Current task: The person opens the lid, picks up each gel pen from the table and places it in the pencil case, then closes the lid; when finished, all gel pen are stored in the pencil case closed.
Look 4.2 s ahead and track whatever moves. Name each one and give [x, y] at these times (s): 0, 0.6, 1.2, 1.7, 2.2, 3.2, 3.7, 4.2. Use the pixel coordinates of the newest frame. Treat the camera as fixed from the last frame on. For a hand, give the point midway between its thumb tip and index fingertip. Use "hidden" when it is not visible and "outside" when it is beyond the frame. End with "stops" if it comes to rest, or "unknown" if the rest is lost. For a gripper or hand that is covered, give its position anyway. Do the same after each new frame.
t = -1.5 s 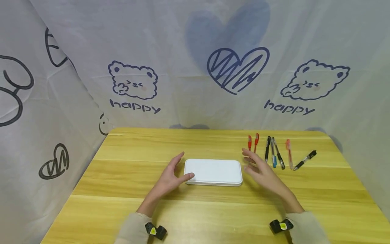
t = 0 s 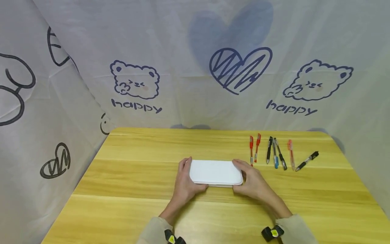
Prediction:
white pencil case: [216, 173] [214, 173] [213, 170] [214, 167] stops
right hand: [231, 170] [231, 167] [234, 161] [234, 160] [235, 160] [266, 149] [294, 154] [299, 160]

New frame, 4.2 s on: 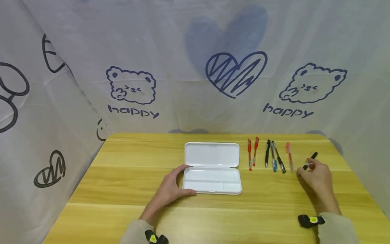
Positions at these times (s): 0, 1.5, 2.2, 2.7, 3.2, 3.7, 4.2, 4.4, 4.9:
black and clear retractable gel pen: [307, 165] [285, 145] [249, 148] [229, 152] [216, 168] [214, 177] stops
right hand: [297, 162] [285, 155] [253, 156] [235, 158] [224, 170] [223, 173] [222, 173] [224, 170] [249, 152]

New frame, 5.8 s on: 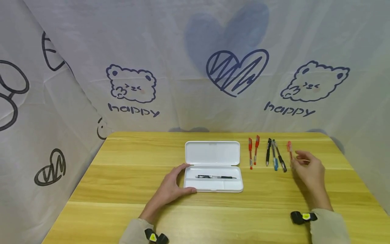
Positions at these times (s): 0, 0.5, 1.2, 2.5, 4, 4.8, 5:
pink gel pen: [291, 155] [290, 155] [282, 148] [225, 156] [214, 174] stops
right hand: [287, 154] [288, 161] [284, 155] [237, 160] [232, 161] [268, 149] [275, 152]

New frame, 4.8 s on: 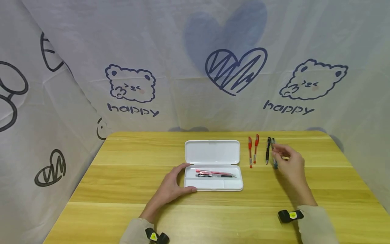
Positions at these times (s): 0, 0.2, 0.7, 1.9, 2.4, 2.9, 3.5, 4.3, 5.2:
clear gel pen with black cap: [279, 153] [279, 153] [280, 153] [269, 142] [247, 142] [227, 151] [215, 165] [216, 169] [217, 169]
right hand: [267, 148] [274, 150] [278, 159] [271, 151] [253, 151] [237, 157] [226, 166] [226, 168] [245, 151]

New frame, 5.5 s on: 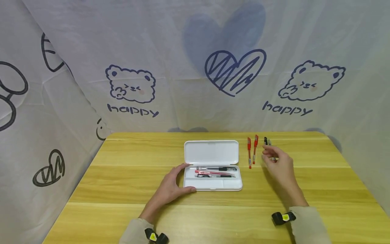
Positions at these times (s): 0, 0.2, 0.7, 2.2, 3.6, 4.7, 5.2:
gel pen with blue cap: [269, 142] [269, 142] [274, 154] [254, 147] [216, 168] stops
solid black gel pen: [266, 142] [266, 142] [266, 142] [266, 142] [266, 142] [266, 142] [265, 150]
right hand: [258, 149] [266, 150] [272, 159] [256, 152] [226, 168] [257, 150] [264, 156]

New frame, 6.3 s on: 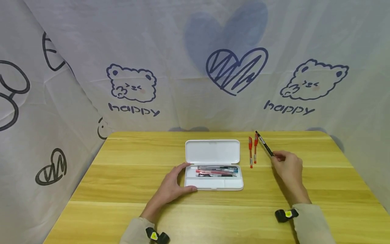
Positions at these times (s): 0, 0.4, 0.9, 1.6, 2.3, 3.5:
solid black gel pen: [266, 146] [255, 140] [238, 143] [215, 164] [215, 172] [216, 173]
right hand: [268, 153] [260, 149] [246, 150] [227, 165] [226, 168] [253, 152]

